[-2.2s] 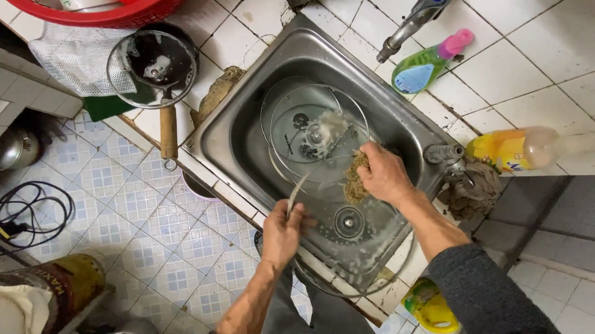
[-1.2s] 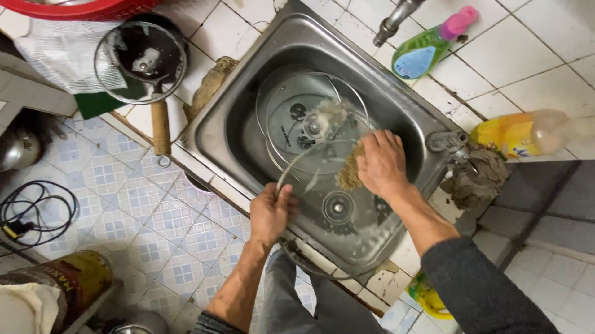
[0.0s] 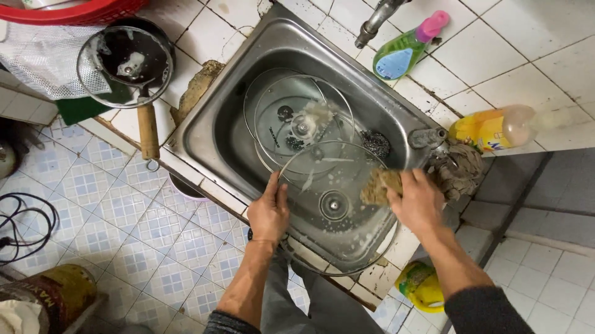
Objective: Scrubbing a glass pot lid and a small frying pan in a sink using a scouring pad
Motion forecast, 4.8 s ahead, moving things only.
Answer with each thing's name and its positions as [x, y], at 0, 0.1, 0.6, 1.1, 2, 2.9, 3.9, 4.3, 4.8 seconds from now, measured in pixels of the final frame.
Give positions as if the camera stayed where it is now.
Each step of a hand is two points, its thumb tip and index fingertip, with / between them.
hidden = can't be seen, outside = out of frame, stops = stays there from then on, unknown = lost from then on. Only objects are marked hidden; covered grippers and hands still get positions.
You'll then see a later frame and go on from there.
large glass pot lid: [335, 206] [335, 208] [334, 207] [334, 203] [339, 214] [335, 190] [338, 196] stops
brown scouring pad: [380, 186] [385, 166] [355, 179] [330, 146] [299, 175] [330, 133] [323, 153] [355, 171] [346, 204]
left hand: [284, 188]/[279, 174] [284, 189]/[278, 175] [295, 190]/[278, 174] [296, 190]/[278, 176] [297, 192]/[286, 175] [299, 159]/[288, 163] [286, 166]/[284, 156] stops
right hand: [387, 192]/[398, 176] [389, 171]/[396, 153] [357, 196]/[358, 189] [338, 156]/[340, 138] [310, 169]/[303, 166] [346, 142]/[334, 129] [320, 176]/[325, 164] [363, 181]/[363, 165] [361, 223]/[348, 201]

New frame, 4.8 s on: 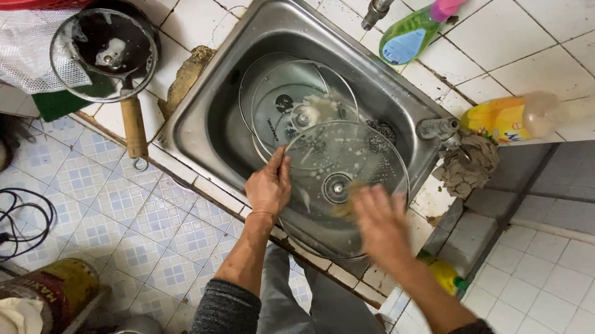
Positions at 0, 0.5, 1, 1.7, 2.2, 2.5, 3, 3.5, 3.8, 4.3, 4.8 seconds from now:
brown scouring pad: [351, 199] [344, 194] [367, 146] [381, 182] [335, 233] [368, 225] [367, 222] [366, 219] [305, 233] [356, 146] [324, 237]
right hand: [366, 219]/[353, 196] [348, 217]/[340, 204] [364, 173]/[367, 152] [395, 201]/[383, 181] [334, 255]/[332, 244] [378, 241]/[372, 237] [301, 199]/[296, 189] [358, 253]/[363, 222] [309, 265]/[311, 245] [336, 174]/[352, 158] [343, 257]/[329, 245]

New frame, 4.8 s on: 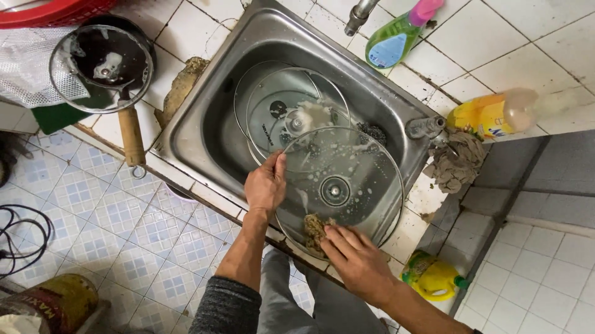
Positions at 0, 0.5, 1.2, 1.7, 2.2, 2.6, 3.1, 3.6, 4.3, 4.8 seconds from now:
large glass pot lid: [337, 192] [342, 198] [338, 170] [312, 186] [309, 183] [305, 181] [311, 182] [313, 181] [335, 172] [364, 177]
brown scouring pad: [317, 233] [342, 225] [396, 154] [370, 158] [353, 194] [354, 183] [330, 143] [297, 138] [308, 147] [336, 176]
left hand: [283, 156]/[283, 151] [283, 147]/[287, 158] [263, 171]/[274, 162] [271, 196]/[279, 175] [273, 188]/[278, 168] [269, 187]/[273, 167] [283, 188]/[272, 161] [298, 197]/[291, 171] [318, 207]/[320, 196] [336, 206]/[343, 201]
right hand: [336, 251]/[322, 240] [346, 240]/[350, 246] [410, 152]/[410, 141] [383, 143]/[388, 138] [342, 182]/[355, 165] [345, 191]/[350, 174] [336, 160]/[347, 133] [288, 172]/[284, 154] [322, 164]/[298, 150] [354, 171]/[330, 159]

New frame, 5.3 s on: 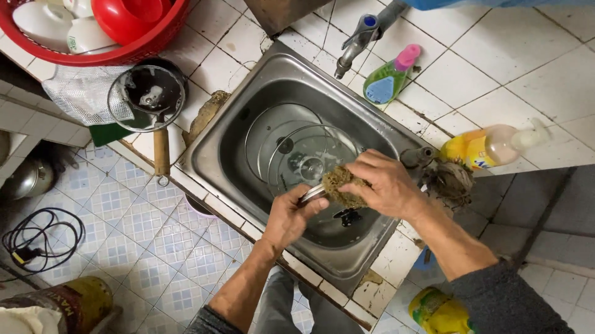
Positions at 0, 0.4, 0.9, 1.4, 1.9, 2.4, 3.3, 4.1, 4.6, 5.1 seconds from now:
large glass pot lid: [346, 199] [336, 194] [324, 191] [312, 201] [334, 223] [288, 170] [296, 154] [290, 154] stops
brown scouring pad: [343, 186] [353, 181] [349, 184] [345, 205] [338, 264] [369, 205] [325, 213] stops
left hand: [329, 199]/[322, 204] [323, 188]/[315, 190] [326, 184]/[314, 175] [277, 197]/[276, 192] [272, 249]/[280, 232] [255, 206]/[249, 174] [257, 161]/[236, 149] [208, 217]/[207, 206] [163, 300]/[167, 300] [138, 320]/[146, 320]
right hand: [342, 186]/[343, 176] [350, 183]/[358, 181] [342, 179]/[343, 176] [343, 214]/[341, 204] [376, 266]/[349, 255] [391, 219]/[380, 195] [337, 234]/[350, 224] [331, 241]/[345, 223] [287, 234]/[297, 215] [260, 230]/[266, 207]

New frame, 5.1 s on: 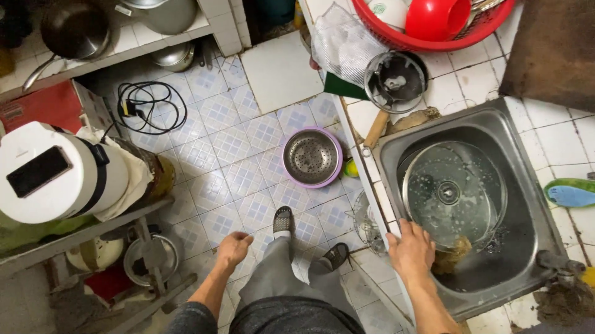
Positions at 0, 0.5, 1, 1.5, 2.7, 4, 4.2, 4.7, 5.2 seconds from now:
brown scouring pad: [451, 256] [451, 256] [451, 256] [451, 256] hidden [457, 255] [455, 253] [502, 270] [520, 275]
small glass lid: [395, 82] [395, 82] [396, 85] [398, 82] [449, 194] stops
small black frying pan with wooden handle: [401, 79] [401, 79] [401, 79] [401, 79] [401, 78] [478, 195] [480, 198] [467, 207] [488, 257]
left hand: [251, 236]/[248, 238] [290, 175]/[291, 177] [374, 95]/[360, 101] [383, 100]/[378, 95] [397, 121]/[387, 116] [446, 222]/[428, 206] [441, 223]/[433, 218] [430, 230]/[422, 230] [447, 266]/[437, 265]
right hand: [389, 236]/[402, 221] [390, 236]/[399, 223] [388, 236]/[397, 223] [384, 233]/[396, 219] [450, 208]/[458, 208] [442, 257]/[448, 284] [447, 263]/[452, 274] [512, 292]/[518, 283] [536, 295]/[539, 278]

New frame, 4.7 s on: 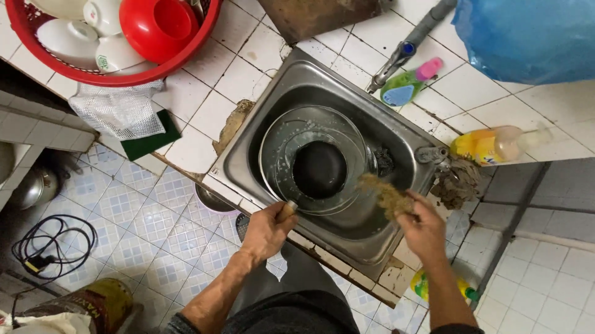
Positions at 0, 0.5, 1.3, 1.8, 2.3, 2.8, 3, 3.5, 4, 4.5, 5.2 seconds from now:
brown scouring pad: [388, 196] [390, 201] [396, 219] [395, 229] [392, 222] [400, 222] [389, 230] [403, 223] [389, 242] [386, 237] [418, 226]
small black frying pan with wooden handle: [319, 170] [367, 196] [404, 229] [409, 232] [414, 235] [414, 238] stops
left hand: [294, 220]/[292, 222] [335, 234]/[329, 237] [370, 251]/[362, 252] [373, 250]/[366, 247] [379, 256]/[373, 243] [379, 259]/[375, 244] [383, 261]/[377, 246] [382, 263]/[375, 247] [386, 266]/[379, 249] stops
right hand: [397, 214]/[399, 202] [400, 215]/[396, 198] [405, 221]/[402, 224] [394, 229]/[392, 221] [397, 231]/[395, 223] [408, 234]/[406, 226] [392, 236]/[389, 238] [406, 232]/[408, 232] [397, 255]/[393, 258] [392, 240]/[388, 244] [439, 221]/[437, 228]

